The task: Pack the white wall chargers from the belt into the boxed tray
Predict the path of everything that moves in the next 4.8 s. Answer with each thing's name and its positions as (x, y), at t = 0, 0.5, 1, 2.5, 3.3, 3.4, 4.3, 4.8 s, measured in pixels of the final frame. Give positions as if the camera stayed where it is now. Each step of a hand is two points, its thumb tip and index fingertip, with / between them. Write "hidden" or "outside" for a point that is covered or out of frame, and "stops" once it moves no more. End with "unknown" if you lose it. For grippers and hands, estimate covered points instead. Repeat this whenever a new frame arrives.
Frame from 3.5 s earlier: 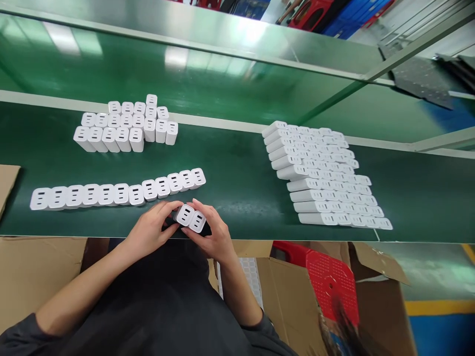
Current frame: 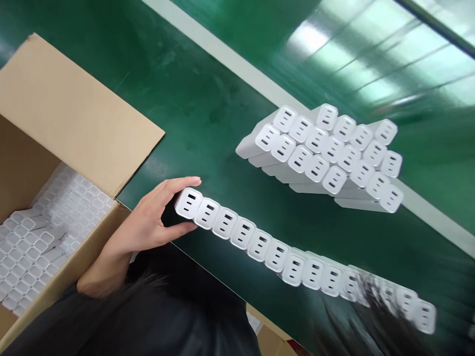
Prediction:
white wall charger: (189, 203) (187, 202) (190, 206) (205, 207) stops
white wall charger: (207, 213) (207, 212) hidden (302, 317) (298, 312) (298, 312) (314, 337) outside
white wall charger: (293, 269) (293, 269) (293, 269) (293, 269) (293, 269) (293, 269) (307, 325) (343, 337)
white wall charger: (331, 280) (331, 280) (331, 280) (331, 280) (331, 280) (331, 280) (331, 280) (339, 286)
left hand: (193, 223)/(199, 182) (191, 218)/(196, 182) (190, 219)/(198, 188) (269, 274)/(304, 246) (267, 264)/(290, 237) (273, 270)/(301, 241) outside/(310, 308) (343, 300)/(378, 297)

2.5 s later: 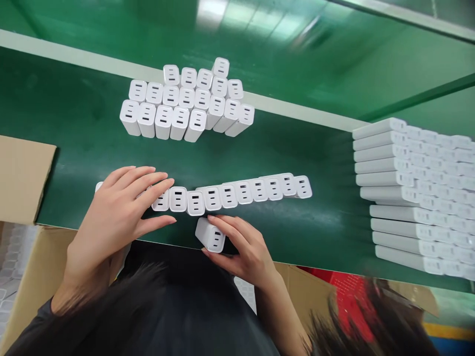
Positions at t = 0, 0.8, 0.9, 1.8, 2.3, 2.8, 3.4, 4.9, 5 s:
white wall charger: (302, 187) (302, 187) (302, 187) (302, 187) (302, 187) (302, 187) (302, 187) (279, 223) (280, 223)
white wall charger: (288, 184) (288, 184) (288, 184) (288, 184) (288, 184) (288, 184) (288, 184) (261, 218) (263, 218)
white wall charger: (211, 235) (212, 235) (212, 235) (222, 246) (259, 243) hidden hidden (367, 232) (367, 232)
white wall charger: (195, 203) (195, 203) (195, 203) (207, 239) (240, 234) (254, 244) (346, 226) (351, 223) (351, 223)
white wall charger: (229, 195) (229, 195) (229, 195) (229, 195) (227, 200) (234, 236) (319, 211) (331, 210) (331, 210)
white wall charger: (258, 189) (258, 189) (258, 189) (258, 189) (258, 189) (258, 189) (258, 189) (229, 214) (230, 213)
white wall charger: (273, 187) (273, 187) (273, 187) (273, 187) (273, 187) (273, 187) (273, 187) (243, 215) (243, 216)
left hand: (171, 217)/(177, 184) (173, 211)/(177, 183) (178, 213)/(182, 181) (219, 258)/(206, 226) (227, 208)/(240, 193) (238, 249)/(236, 228) (259, 205)/(269, 178) (243, 222)/(246, 201) (243, 222)/(246, 201)
right hand: (206, 243)/(207, 217) (203, 246)/(211, 214) (202, 246)/(209, 215) (201, 248)/(208, 220) (233, 242)/(249, 218) (230, 253)/(242, 220) (312, 217)/(340, 198) (259, 227)/(267, 200) (259, 227)/(267, 201)

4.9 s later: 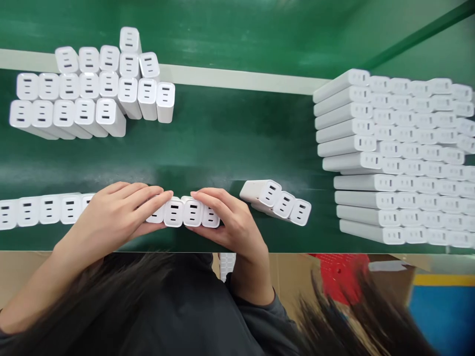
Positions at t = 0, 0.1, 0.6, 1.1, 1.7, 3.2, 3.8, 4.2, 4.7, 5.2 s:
white wall charger: (211, 215) (211, 215) (210, 214) (220, 231) (207, 266) (278, 196) hidden hidden hidden hidden
white wall charger: (300, 212) (300, 212) (300, 212) (300, 212) (300, 212) (363, 243) (366, 243) hidden hidden hidden
white wall charger: (283, 205) (283, 205) (283, 205) (283, 205) (283, 205) (343, 228) hidden hidden hidden hidden
white wall charger: (263, 193) (263, 193) (263, 193) (263, 193) (263, 193) (297, 204) hidden hidden hidden hidden
white wall charger: (174, 212) (174, 212) (175, 212) (172, 226) (188, 262) (261, 185) (265, 185) (317, 170) (349, 171) hidden
left hand: (165, 220)/(170, 197) (165, 221)/(170, 197) (166, 222)/(168, 194) (165, 232)/(171, 209) (183, 267)/(188, 248) (187, 257)/(215, 262) (190, 244)/(200, 244) (190, 246)/(201, 246) stops
right hand: (190, 221)/(189, 193) (190, 221)/(190, 194) (189, 224)/(195, 189) (197, 235)/(212, 203) (188, 264)/(188, 243) (302, 234)/(353, 207) (264, 201)/(274, 166) (315, 175)/(341, 155) (359, 173)/(390, 161) (377, 249)/(396, 238)

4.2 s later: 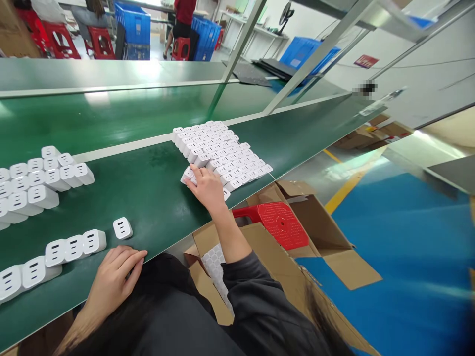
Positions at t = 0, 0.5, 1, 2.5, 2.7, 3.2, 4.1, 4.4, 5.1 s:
white wall charger: (189, 176) (202, 171) hidden hidden hidden hidden hidden hidden hidden
right hand: (186, 178)/(191, 166) (202, 170)/(209, 161) (225, 198)/(231, 189) (182, 180)/(183, 168) (183, 170)/(186, 160) (190, 163)/(196, 153) (193, 154)/(198, 143) (193, 153)/(198, 143) (199, 170)/(203, 158)

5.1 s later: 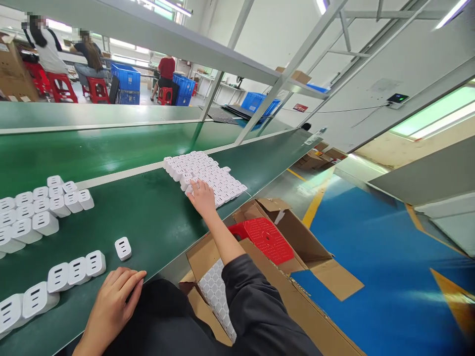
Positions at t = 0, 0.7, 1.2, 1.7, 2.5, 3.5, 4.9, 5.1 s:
right hand: (189, 192)/(191, 182) (195, 189)/(200, 179) (243, 175)/(242, 173) (241, 191)/(235, 193) (189, 197)/(189, 189) (181, 194)/(179, 185) (183, 175)/(188, 173) (178, 185)/(178, 179)

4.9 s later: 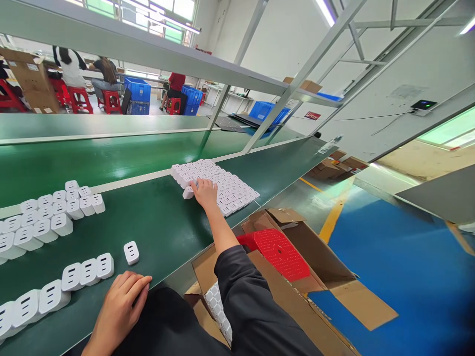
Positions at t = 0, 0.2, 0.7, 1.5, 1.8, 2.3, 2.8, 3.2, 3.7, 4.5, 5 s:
right hand: (191, 183)/(196, 181) (186, 192)/(186, 187) (193, 185)/(191, 182) (192, 184)/(193, 178) (178, 190)/(177, 182) (181, 192)/(180, 184) (182, 192)/(183, 186) (180, 192)/(177, 187) (174, 188)/(173, 182) (178, 186)/(178, 180) (174, 187)/(171, 182)

